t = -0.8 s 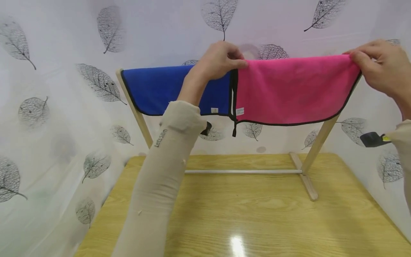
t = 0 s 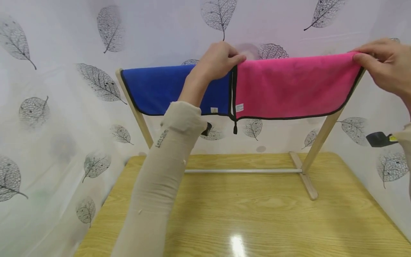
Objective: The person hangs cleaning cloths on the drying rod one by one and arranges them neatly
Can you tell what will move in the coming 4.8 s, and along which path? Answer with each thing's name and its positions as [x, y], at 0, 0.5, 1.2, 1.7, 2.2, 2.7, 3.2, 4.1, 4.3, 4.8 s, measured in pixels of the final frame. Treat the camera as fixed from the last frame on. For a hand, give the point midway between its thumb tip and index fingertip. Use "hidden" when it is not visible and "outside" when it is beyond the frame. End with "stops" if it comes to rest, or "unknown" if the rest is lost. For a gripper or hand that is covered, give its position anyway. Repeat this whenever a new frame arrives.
left hand: [241, 63] [244, 64] [244, 64] [245, 66] [246, 65] [244, 68] [244, 68] [238, 54] [229, 47] [206, 59]
right hand: [354, 50] [357, 49] [356, 55] [358, 52] [358, 53] [359, 56] [359, 56] [367, 45] [376, 40] [379, 50]

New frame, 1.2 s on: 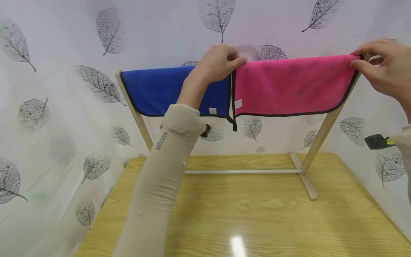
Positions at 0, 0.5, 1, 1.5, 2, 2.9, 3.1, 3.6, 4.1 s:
left hand: [243, 65] [244, 67] [244, 66] [243, 69] [243, 69] [236, 56] [227, 49] [205, 61] [195, 95]
right hand: [353, 56] [355, 53] [355, 54] [356, 57] [356, 57] [364, 46] [373, 42] [376, 51] [351, 89]

